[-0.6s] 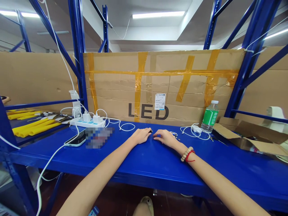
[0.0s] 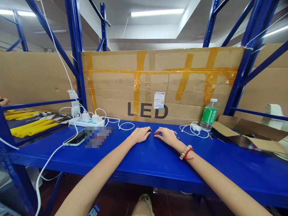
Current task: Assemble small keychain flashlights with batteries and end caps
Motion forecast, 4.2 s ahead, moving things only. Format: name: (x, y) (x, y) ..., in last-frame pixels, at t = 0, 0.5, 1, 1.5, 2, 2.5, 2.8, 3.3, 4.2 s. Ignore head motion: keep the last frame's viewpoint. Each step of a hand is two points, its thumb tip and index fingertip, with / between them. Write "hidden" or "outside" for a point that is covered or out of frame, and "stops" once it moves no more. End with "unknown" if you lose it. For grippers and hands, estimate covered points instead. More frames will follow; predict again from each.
small black flashlight body: (149, 131) (148, 133) (150, 133) (151, 132) (151, 131) (153, 133) (154, 135) (153, 136) (152, 133)
small end cap with metal clasp: hidden (154, 129) (153, 130) (153, 131) (154, 131) (156, 133) (156, 135) (155, 136) (155, 132)
right hand: (155, 135)/(154, 135) (154, 128)/(153, 129) (153, 129)/(153, 130) (153, 130)/(153, 132) (153, 130)/(154, 133) (156, 134)/(157, 136) (155, 136)/(157, 139) (154, 137)/(156, 141) (154, 131)/(156, 138)

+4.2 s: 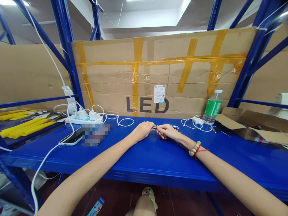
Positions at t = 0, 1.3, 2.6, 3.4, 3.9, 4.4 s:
right hand: (155, 126)/(158, 133) (156, 124)/(158, 129) (154, 125)/(154, 127) (155, 125)/(156, 128) (156, 122)/(156, 126) (155, 122)/(155, 125)

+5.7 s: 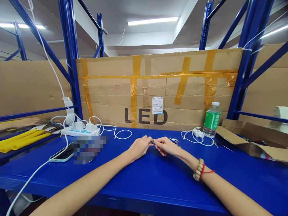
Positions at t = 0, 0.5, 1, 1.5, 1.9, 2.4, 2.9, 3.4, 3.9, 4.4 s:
right hand: (151, 140)/(157, 148) (152, 140)/(155, 145) (153, 140)/(155, 143) (154, 141)/(155, 143) (154, 143)/(156, 146) (152, 144)/(156, 148) (150, 141)/(154, 146) (150, 142)/(153, 146) (152, 142)/(152, 141) (152, 143)/(151, 141)

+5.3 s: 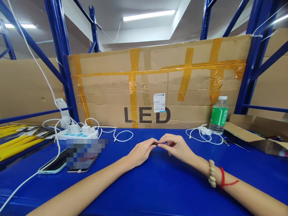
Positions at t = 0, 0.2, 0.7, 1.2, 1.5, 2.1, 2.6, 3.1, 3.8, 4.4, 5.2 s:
left hand: (156, 145)/(160, 145) (156, 146)/(160, 145) (156, 147)/(157, 147) (158, 150)/(161, 147) (156, 145)/(160, 144) (155, 146)/(159, 146) (157, 150)/(156, 152) (159, 151)/(160, 148) (157, 146)/(160, 144) (157, 147)/(158, 150) (157, 150)/(159, 150)
right hand: (159, 145)/(157, 145) (158, 145)/(158, 145) (157, 146)/(162, 151) (157, 148)/(162, 154) (157, 146)/(161, 148) (157, 146)/(159, 147) (157, 151)/(164, 153) (156, 150)/(166, 154) (157, 144)/(160, 143) (159, 146)/(159, 147) (157, 149)/(162, 152)

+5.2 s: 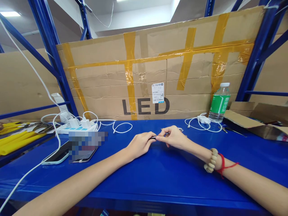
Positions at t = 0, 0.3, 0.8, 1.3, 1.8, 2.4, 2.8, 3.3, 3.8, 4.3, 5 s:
left hand: (154, 139)/(156, 140) (155, 139)/(156, 140) (155, 139)/(156, 137) (154, 137)/(158, 134) (153, 135)/(155, 133) (154, 137)/(157, 136) (155, 138)/(159, 135) (153, 139)/(157, 138) (153, 138)/(156, 136) (153, 137)/(156, 135) (153, 135)/(153, 136)
right hand: (154, 138)/(160, 141) (153, 138)/(162, 142) (154, 135)/(160, 140) (154, 135)/(161, 139) (155, 133)/(157, 132) (157, 136)/(158, 136) (158, 134)/(159, 134) (156, 137)/(159, 138) stops

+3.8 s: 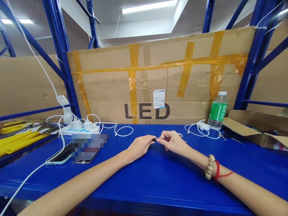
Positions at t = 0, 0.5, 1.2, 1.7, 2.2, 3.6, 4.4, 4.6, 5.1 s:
left hand: (153, 142)/(157, 140) (154, 142)/(157, 140) (154, 140)/(154, 140) (154, 139)/(156, 137) stops
right hand: (156, 139)/(161, 143) (154, 138)/(161, 143) (155, 137)/(161, 142) (156, 137)/(162, 142) (169, 128)/(169, 127) (179, 131)/(176, 129) (176, 137)/(174, 133) (178, 137)/(175, 135) (175, 135)/(176, 135)

